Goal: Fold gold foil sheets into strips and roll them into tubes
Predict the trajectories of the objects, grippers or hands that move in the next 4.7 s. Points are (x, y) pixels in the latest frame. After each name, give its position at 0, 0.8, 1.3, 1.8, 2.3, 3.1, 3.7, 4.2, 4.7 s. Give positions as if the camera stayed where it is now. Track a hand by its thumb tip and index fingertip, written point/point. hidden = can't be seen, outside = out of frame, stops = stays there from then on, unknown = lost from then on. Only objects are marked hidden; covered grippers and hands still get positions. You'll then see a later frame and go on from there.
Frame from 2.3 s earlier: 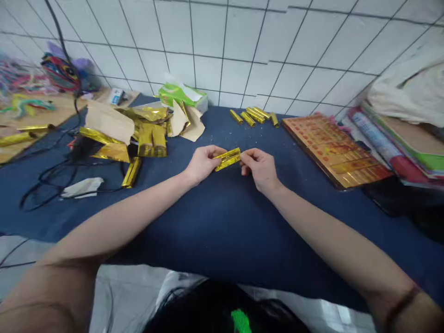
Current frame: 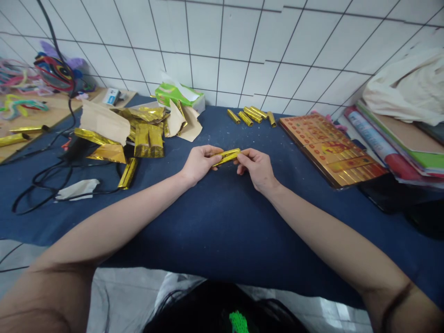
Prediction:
gold foil tube: (227, 156) (226, 164) (226, 166) (225, 168) (230, 162) (234, 161) (229, 153) (228, 152) (227, 157)
left hand: (223, 158)/(224, 153) (222, 162)/(226, 165) (225, 163)/(228, 163) (222, 162)/(227, 160) (221, 168)/(234, 157) (233, 173)/(240, 159) (225, 160)/(224, 146) (222, 151)/(220, 153) (224, 157)/(222, 158)
right hand: (236, 154)/(238, 159) (235, 156)/(238, 161) (236, 156)/(237, 160) (234, 160)/(236, 163) (238, 153)/(241, 158) (242, 150)/(243, 154) (234, 157)/(237, 154) (232, 161)/(232, 159) (234, 162)/(224, 160)

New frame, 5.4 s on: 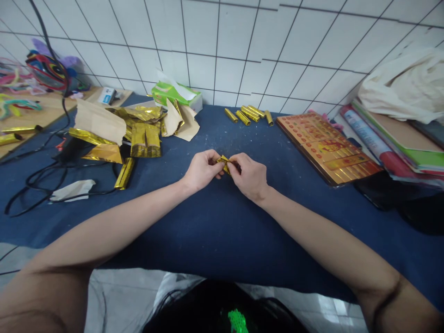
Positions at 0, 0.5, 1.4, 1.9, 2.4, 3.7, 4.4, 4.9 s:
gold foil tube: (225, 165) (227, 169) (231, 161) (229, 159) (227, 155) (221, 155) (223, 160) (223, 160)
left hand: (226, 165)/(221, 165) (227, 165)/(222, 158) (222, 157)/(217, 155) (226, 157)/(223, 154) (222, 152)/(220, 152) (221, 156)/(222, 151) (223, 161)/(225, 154) (223, 163)/(228, 153)
right hand: (230, 163)/(228, 164) (231, 164)/(229, 166) (228, 161)/(227, 159) (234, 155)/(230, 157) (235, 152)/(233, 151) (234, 154)/(231, 151) (231, 162)/(230, 155) (232, 155)/(232, 155)

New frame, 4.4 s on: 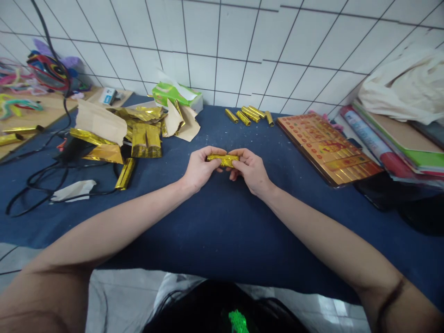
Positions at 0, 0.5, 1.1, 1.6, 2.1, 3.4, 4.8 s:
gold foil tube: (223, 160) (224, 160) (222, 158) (224, 159) (227, 159) (228, 156) (225, 148)
left hand: (224, 162)/(226, 154) (223, 164)/(229, 153) (226, 157)/(228, 154) (229, 160)/(230, 157) (227, 156)/(225, 158) (226, 156)/(224, 151) (214, 148)/(212, 150)
right hand: (232, 163)/(230, 155) (233, 156)/(232, 155) (234, 154)/(230, 153) (235, 152)/(234, 158) (233, 157)/(233, 157) (233, 155)/(234, 153) (238, 152)/(242, 149)

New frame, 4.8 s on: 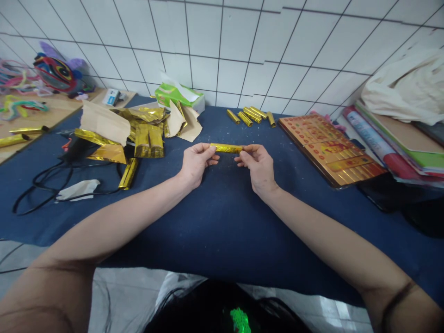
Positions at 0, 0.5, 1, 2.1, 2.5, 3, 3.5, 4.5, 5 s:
gold foil tube: (228, 148) (230, 152) (229, 151) (229, 153) (229, 155) (228, 160) (227, 159) (226, 160) (227, 156)
left hand: (216, 148)/(214, 151) (222, 153)/(223, 158) (220, 150)/(219, 155) (227, 156)/(225, 149) (225, 154)/(225, 151) (229, 159)/(229, 156) (224, 154)/(223, 154) (229, 160)/(227, 157) (223, 151)/(221, 152)
right hand: (240, 152)/(244, 150) (238, 154)/(236, 154) (240, 153)/(240, 154) (242, 148)/(241, 151) (237, 152)/(238, 153) (234, 157)/(232, 155) (234, 157)/(232, 156) (232, 160)/(230, 157) (236, 155)/(235, 151)

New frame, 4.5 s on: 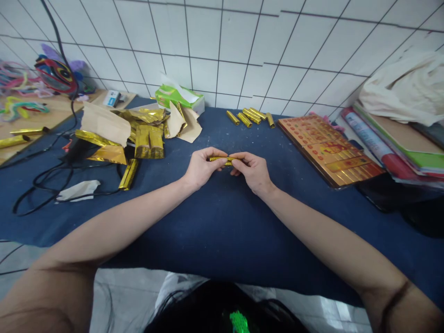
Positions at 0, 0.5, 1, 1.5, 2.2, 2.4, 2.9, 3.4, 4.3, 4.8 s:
gold foil tube: (225, 161) (226, 157) (228, 152) (229, 156) (229, 158) (228, 158) (230, 157) (232, 156) (252, 130) (255, 117)
left hand: (229, 161)/(226, 158) (222, 152)/(221, 153) (220, 152)/(219, 148) (226, 157)/(224, 153) (224, 157)/(223, 156) (224, 157)/(222, 156) (224, 159)/(221, 156) (225, 158)/(221, 153) (223, 155)/(222, 159) (223, 158)/(223, 160)
right hand: (232, 161)/(229, 158) (236, 156)/(235, 152) (239, 153)/(237, 150) (236, 158)/(234, 152) (235, 159)/(232, 157) (236, 158)/(233, 155) (238, 157)/(236, 155) (239, 156)/(237, 155) (259, 132)/(261, 132) (260, 116)/(262, 115)

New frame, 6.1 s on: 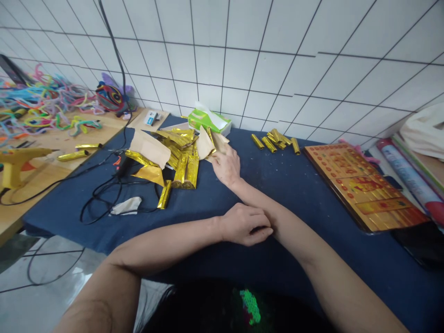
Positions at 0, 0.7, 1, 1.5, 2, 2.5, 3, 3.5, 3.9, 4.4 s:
gold foil sheet with beige backing: (221, 145) (257, 169) (261, 189) (261, 190) (261, 191) (259, 192) (258, 194) (258, 195) (258, 193) (245, 170)
left hand: (271, 231)/(268, 232) (270, 225)/(277, 217) (267, 217)/(269, 194) (261, 227)/(269, 206) (252, 204)/(252, 205) (244, 199)/(242, 203) (243, 201)/(238, 204) (252, 215)/(253, 209) (252, 206)/(250, 209) (229, 170)/(229, 163)
right hand: (214, 159)/(212, 157) (277, 168)/(273, 164) (272, 215)/(273, 197) (263, 227)/(259, 198) (278, 207)/(275, 210) (273, 200)/(275, 210) (271, 203)/(273, 210) (268, 209)/(271, 213) (269, 208)/(269, 208) (273, 203)/(276, 186)

